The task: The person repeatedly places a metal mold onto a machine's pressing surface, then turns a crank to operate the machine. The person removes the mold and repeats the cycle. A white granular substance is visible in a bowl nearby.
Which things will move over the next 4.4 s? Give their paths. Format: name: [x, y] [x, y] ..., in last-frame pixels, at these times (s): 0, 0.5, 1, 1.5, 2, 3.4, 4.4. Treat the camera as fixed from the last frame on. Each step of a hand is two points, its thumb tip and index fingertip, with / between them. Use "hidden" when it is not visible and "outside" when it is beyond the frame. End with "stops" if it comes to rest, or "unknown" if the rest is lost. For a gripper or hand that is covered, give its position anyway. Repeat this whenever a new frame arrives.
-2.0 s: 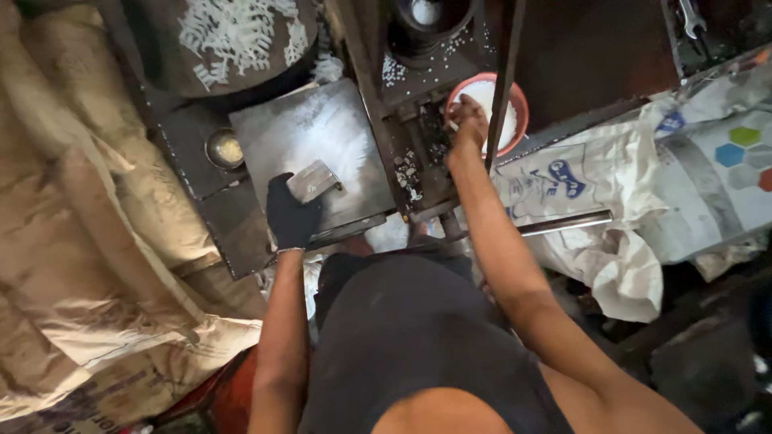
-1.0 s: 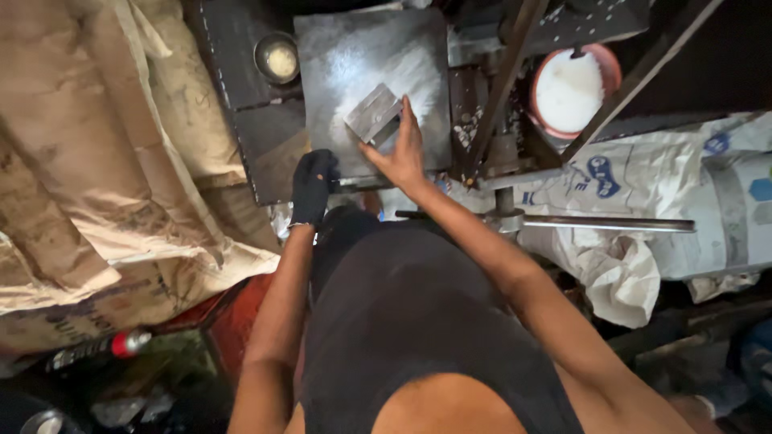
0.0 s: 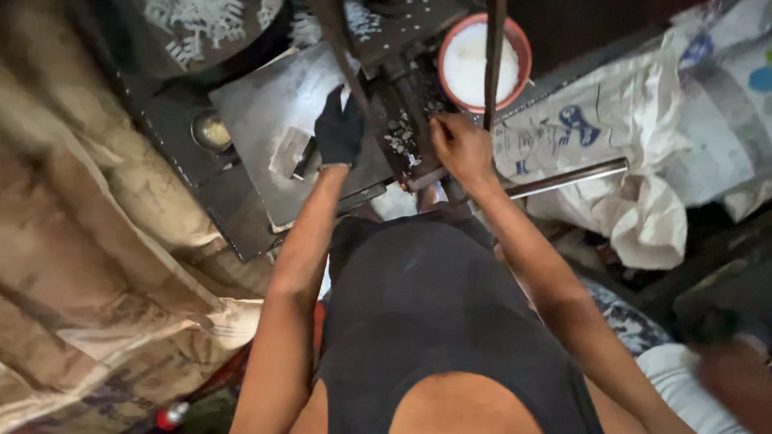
metal mold block with pins: [291, 153] [298, 161] [305, 169] [314, 165] [343, 149] [289, 163] [284, 183]
left hand: [354, 99]/[340, 86] [346, 78]/[336, 72] [333, 187]/[289, 148] [308, 145]/[310, 118] [352, 167]/[334, 123] [255, 149]/[263, 141] [298, 185]/[276, 178]
right hand: [433, 121]/[436, 115] [435, 121]/[438, 118] [438, 124]/[442, 121] [440, 118]/[446, 116] [439, 119]/[446, 118] [343, 172]/[342, 177] [289, 159]/[276, 155]

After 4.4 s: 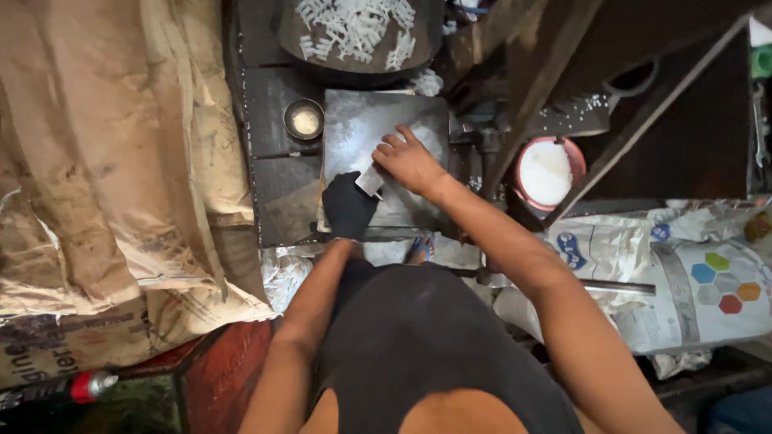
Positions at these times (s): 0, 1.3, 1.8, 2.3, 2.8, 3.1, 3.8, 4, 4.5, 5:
metal mold block with pins: [370, 181] [386, 167] [366, 157] [386, 153] [456, 108] [466, 103] hidden hidden hidden hidden
flat metal mold plate: hidden [440, 167] [391, 177] hidden hidden hidden hidden hidden hidden hidden
steel crank bar: [591, 287] [591, 287] [591, 287] [591, 287] [591, 287] [591, 287] [591, 287] [591, 287] [478, 259] [494, 254]
left hand: [378, 188]/[362, 174] [436, 182]/[425, 170] [350, 178]/[342, 157] [391, 178]/[370, 146] [453, 130]/[438, 92] [458, 122]/[443, 101] [470, 122]/[469, 115] [413, 149]/[416, 152] [402, 203]/[404, 204] [382, 270]/[373, 265]
right hand: [388, 163]/[377, 155] [493, 211]/[493, 205] [380, 179]/[401, 160] [454, 209]/[450, 201] [507, 184]/[510, 187] [506, 180]/[507, 189] [514, 184]/[516, 191] [536, 244]/[539, 242] [479, 244]/[471, 251] [631, 238]/[605, 231]

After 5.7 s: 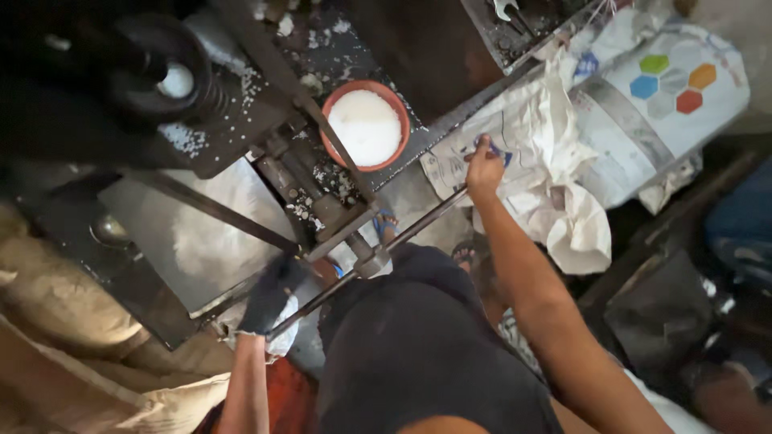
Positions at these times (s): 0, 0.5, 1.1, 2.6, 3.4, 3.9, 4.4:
steel crank bar: [374, 262] [404, 282] [404, 282] [404, 282] [404, 282] [404, 282] [404, 264]
left hand: [302, 277]/[302, 263] [310, 218]/[316, 214] [323, 220]/[334, 216] [323, 218]/[334, 214] [319, 216]/[329, 212] [308, 232]/[307, 224] [342, 317]/[323, 319]
right hand: [483, 140]/[468, 162] outside outside unknown

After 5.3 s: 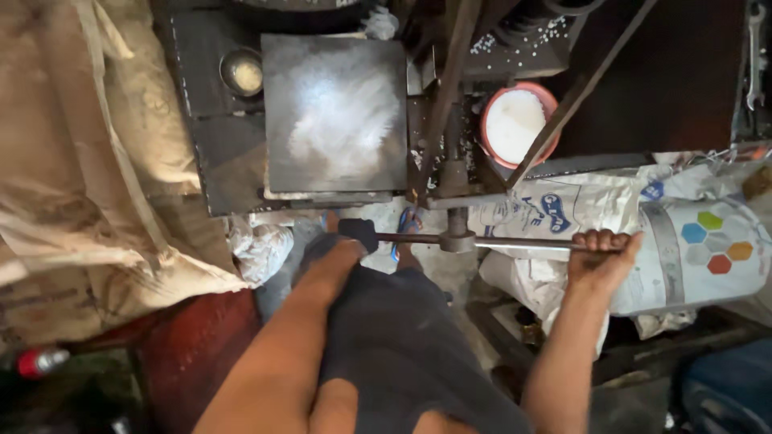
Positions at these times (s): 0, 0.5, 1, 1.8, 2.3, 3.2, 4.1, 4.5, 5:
metal mold block with pins: [417, 75] [417, 75] hidden hidden [317, 118] [311, 118] [311, 118] [330, 119] [327, 134]
steel crank bar: [458, 241] [456, 234] [483, 237] stops
left hand: [374, 236]/[367, 234] [376, 207]/[379, 203] [364, 163]/[367, 159] [399, 95]/[396, 81] [320, 137]/[292, 109] [312, 205]/[308, 175] [405, 85]/[403, 74] [342, 131]/[334, 88] [326, 122]/[331, 112]
right hand: [647, 236]/[617, 248] [320, 246]/[322, 240] [411, 178]/[407, 184] [451, 96]/[447, 104] [423, 151]/[422, 144] [318, 179]/[350, 128] [453, 151]/[456, 148] [464, 151]/[467, 147] [457, 148]/[461, 155]

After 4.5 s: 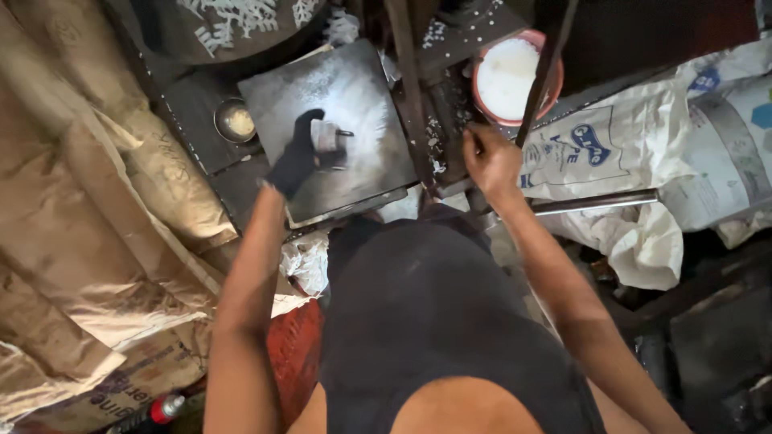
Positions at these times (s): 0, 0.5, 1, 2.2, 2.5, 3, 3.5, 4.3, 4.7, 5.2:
metal mold block with pins: [327, 142] [330, 158] [355, 155] [314, 164] [316, 163] [298, 167] [287, 174] [311, 169] stops
white molded plastic piece: hidden hidden hidden hidden [333, 166] [349, 158] hidden hidden hidden hidden
left hand: [342, 150]/[320, 111] [324, 148]/[326, 134] [365, 174]/[342, 118] [282, 147]/[289, 145] [283, 146]/[288, 144] [264, 180]/[263, 169] [318, 191]/[258, 172] [375, 183]/[367, 175] [399, 83]/[386, 75] [368, 170]/[353, 157]
right hand: [468, 128]/[471, 122] [461, 126]/[467, 130] [458, 128]/[467, 140] [319, 173]/[326, 177] [340, 169]/[338, 175] [363, 167]/[360, 173] [305, 156]/[263, 136] [427, 175]/[426, 175] [463, 137]/[467, 139] [421, 182]/[419, 179]

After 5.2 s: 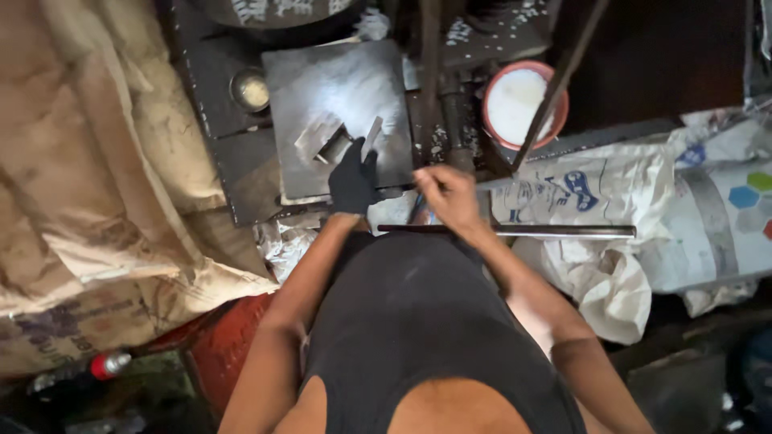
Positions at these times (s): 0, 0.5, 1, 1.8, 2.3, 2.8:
metal mold block with pins: [321, 137] [299, 133] [314, 122] [391, 62] [409, 64] [395, 71]
flat metal mold plate: [372, 137] [328, 154] hidden hidden hidden hidden
left hand: [372, 155]/[361, 141] [282, 142]/[279, 130] [322, 147]/[301, 117] [383, 84]/[370, 63] [415, 75]/[408, 52] [347, 141]/[351, 134]
right hand: [421, 174]/[419, 172] [316, 160]/[338, 129] [391, 166]/[388, 160] [450, 146]/[454, 142] [455, 145]/[456, 143] [501, 215]/[504, 208]

